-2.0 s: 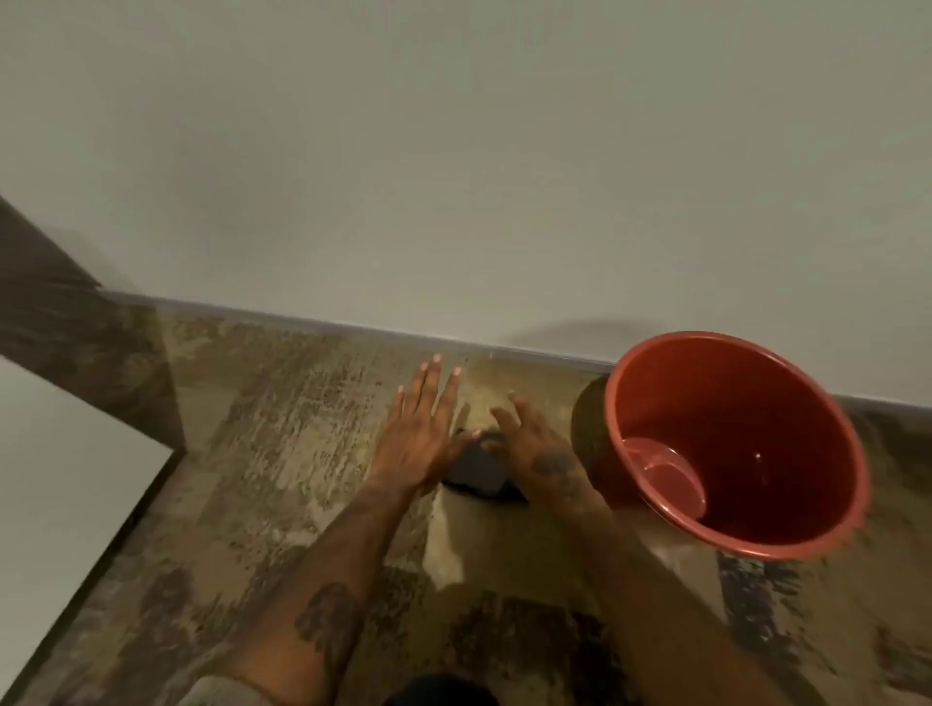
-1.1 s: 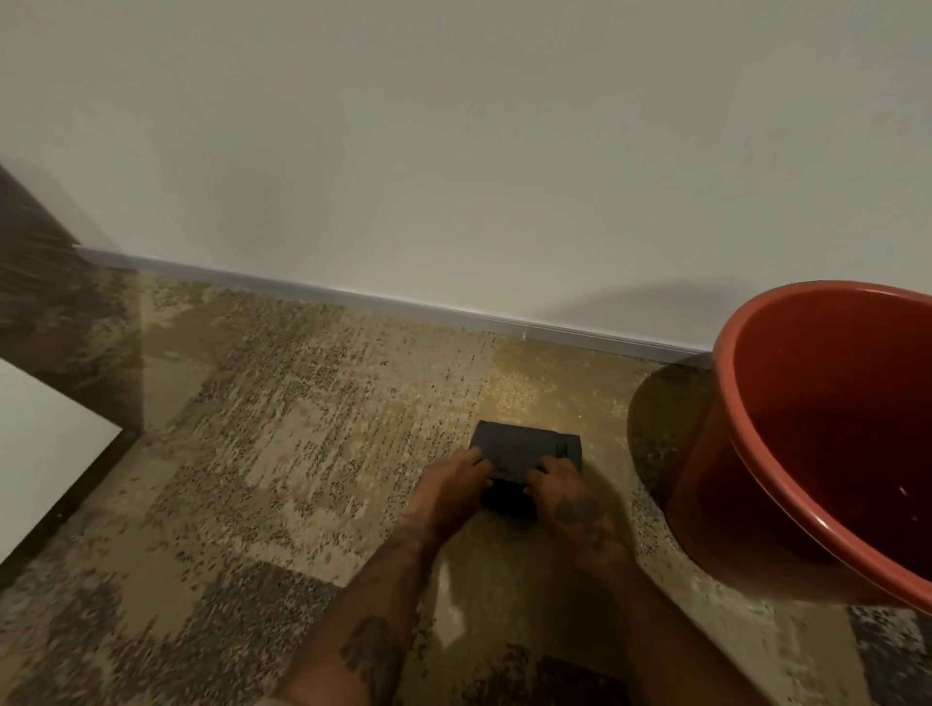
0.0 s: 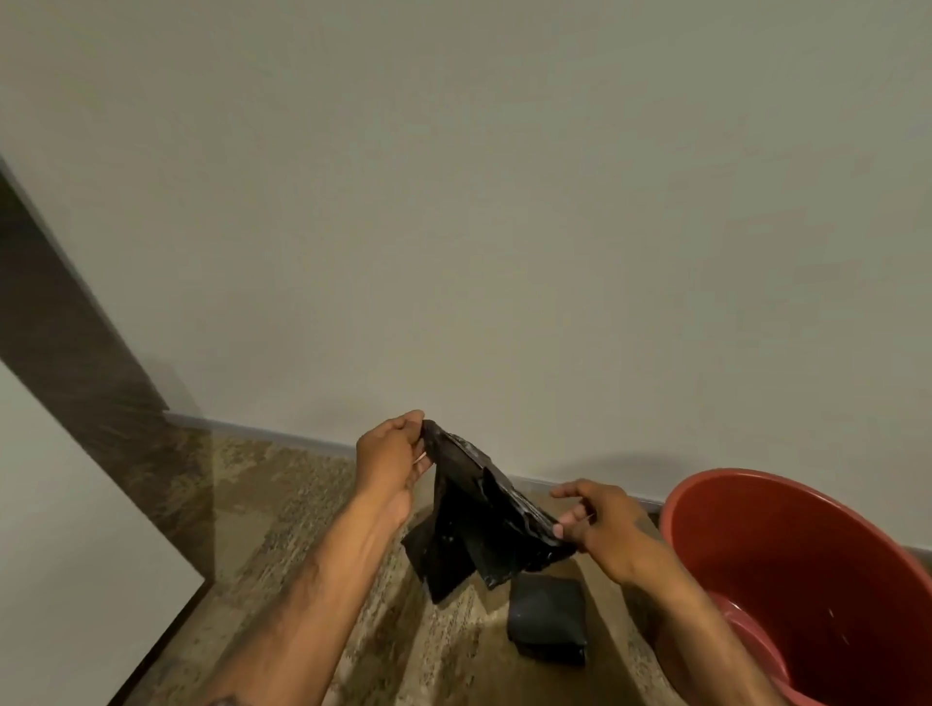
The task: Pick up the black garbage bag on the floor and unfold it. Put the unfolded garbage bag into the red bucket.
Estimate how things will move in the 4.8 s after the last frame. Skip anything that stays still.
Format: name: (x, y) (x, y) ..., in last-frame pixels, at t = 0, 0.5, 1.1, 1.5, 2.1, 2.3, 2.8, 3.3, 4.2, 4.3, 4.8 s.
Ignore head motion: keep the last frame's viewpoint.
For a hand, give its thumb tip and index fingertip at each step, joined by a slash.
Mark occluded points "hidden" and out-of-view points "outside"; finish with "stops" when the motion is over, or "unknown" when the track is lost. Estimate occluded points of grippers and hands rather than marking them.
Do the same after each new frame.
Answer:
black garbage bag: (481, 517) (495, 531) (529, 509) (526, 512) (497, 394) (483, 465) (518, 464) (799, 358) outside outside outside
left hand: (417, 425)/(426, 415) (486, 473)/(459, 496) (452, 414)/(446, 457) (429, 467)/(414, 498) (377, 425)/(391, 434) (366, 492)/(377, 499) (331, 369)/(333, 416) (565, 218)/(589, 234) (713, 445)/(711, 485) (706, 462)/(710, 480) (694, 482)/(733, 481)
right hand: (558, 528)/(550, 497) (584, 423)/(570, 406) (562, 519)/(563, 499) (629, 490)/(616, 490) (635, 454)/(613, 458) (618, 514)/(615, 532) (688, 317)/(709, 367) outside outside outside outside

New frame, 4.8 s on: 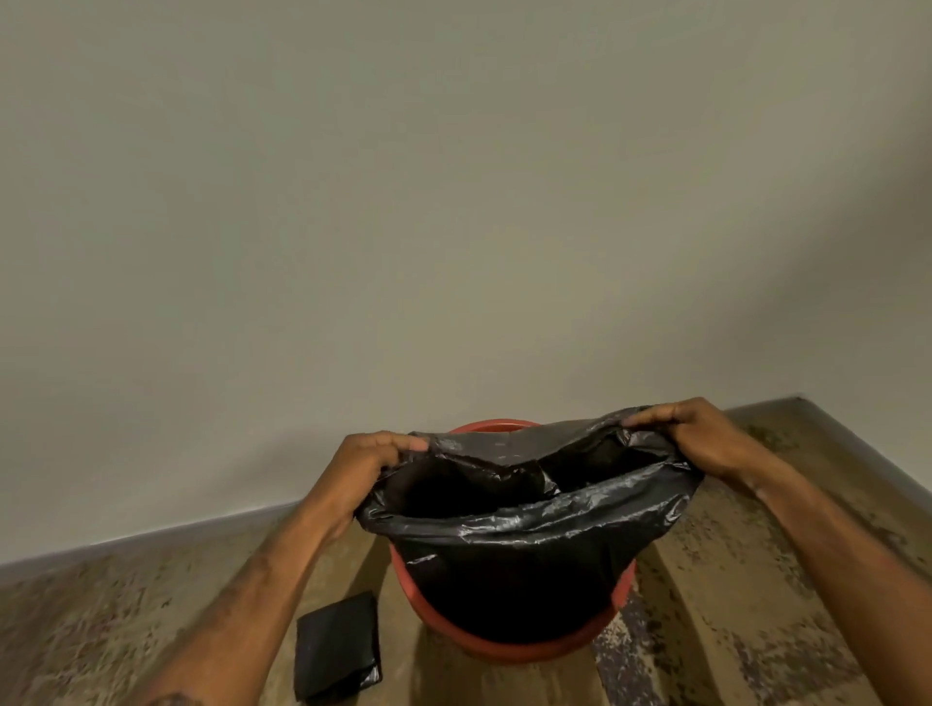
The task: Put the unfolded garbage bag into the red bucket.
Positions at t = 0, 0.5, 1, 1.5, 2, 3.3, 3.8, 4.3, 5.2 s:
black garbage bag: (524, 512) (513, 491) (519, 511) (514, 518) (516, 532) (515, 554) (508, 537) (505, 540) (511, 546)
left hand: (391, 469)/(425, 455) (422, 429)/(442, 419) (395, 497)/(417, 493) (457, 556)/(461, 484) (415, 635)/(413, 624) (491, 684)/(481, 697) (410, 643)/(408, 626) (393, 498)/(414, 527) (369, 506)/(381, 526)
right hand: (652, 430)/(624, 429) (587, 420)/(574, 410) (626, 495)/(603, 488) (604, 566)/(568, 514) (636, 620)/(637, 627) (585, 677)/(591, 685) (591, 652)/(588, 656) (624, 508)/(628, 511) (631, 494)/(622, 497)

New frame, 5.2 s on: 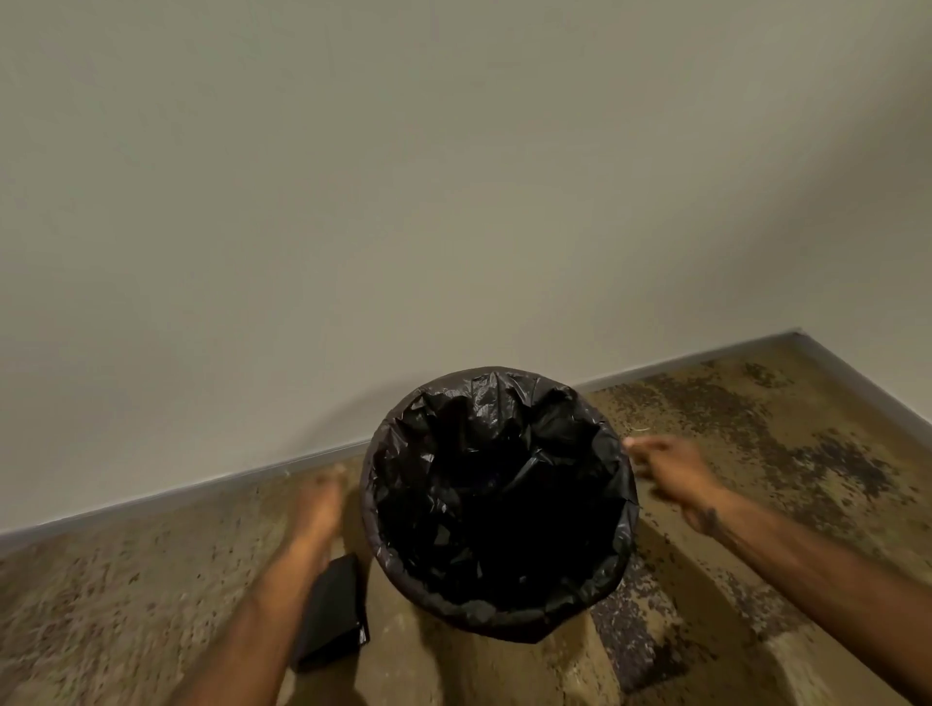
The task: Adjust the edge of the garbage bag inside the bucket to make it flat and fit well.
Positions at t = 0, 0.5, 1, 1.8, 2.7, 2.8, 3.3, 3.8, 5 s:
left hand: (339, 470)/(353, 490) (466, 564)/(474, 503) (478, 546)/(476, 501) (496, 501)/(510, 448) (472, 500)/(479, 452) (486, 487)/(492, 440) (411, 417)/(423, 375) (411, 514)/(358, 480) (467, 604)/(450, 530)
right hand: (631, 441)/(620, 445) (535, 539)/(488, 494) (543, 504)/(532, 487) (515, 534)/(523, 497) (524, 469)/(503, 432) (516, 462)/(502, 429) (525, 390)/(498, 354) (592, 462)/(614, 417) (559, 567)/(557, 510)

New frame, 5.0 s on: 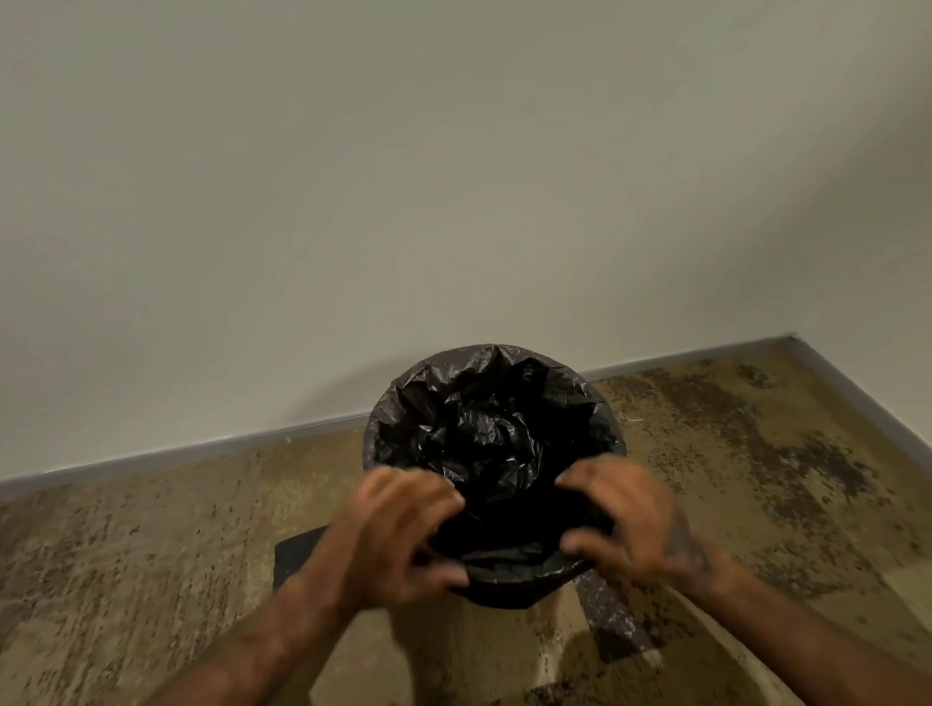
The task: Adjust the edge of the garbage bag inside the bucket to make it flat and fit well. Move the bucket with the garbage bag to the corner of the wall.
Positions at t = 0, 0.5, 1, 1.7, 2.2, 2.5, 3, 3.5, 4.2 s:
black garbage bag: (495, 473) (501, 474) (516, 425) hidden hidden hidden outside outside (907, 376)
red plastic bucket: (495, 476) (501, 477) (513, 435) hidden hidden hidden outside outside (880, 396)
left hand: (469, 556)/(455, 489) (378, 430)/(384, 439) (357, 384)/(366, 392) unknown
right hand: (558, 527)/(557, 478) (589, 422)/(608, 443) (633, 366)/(641, 394) unknown

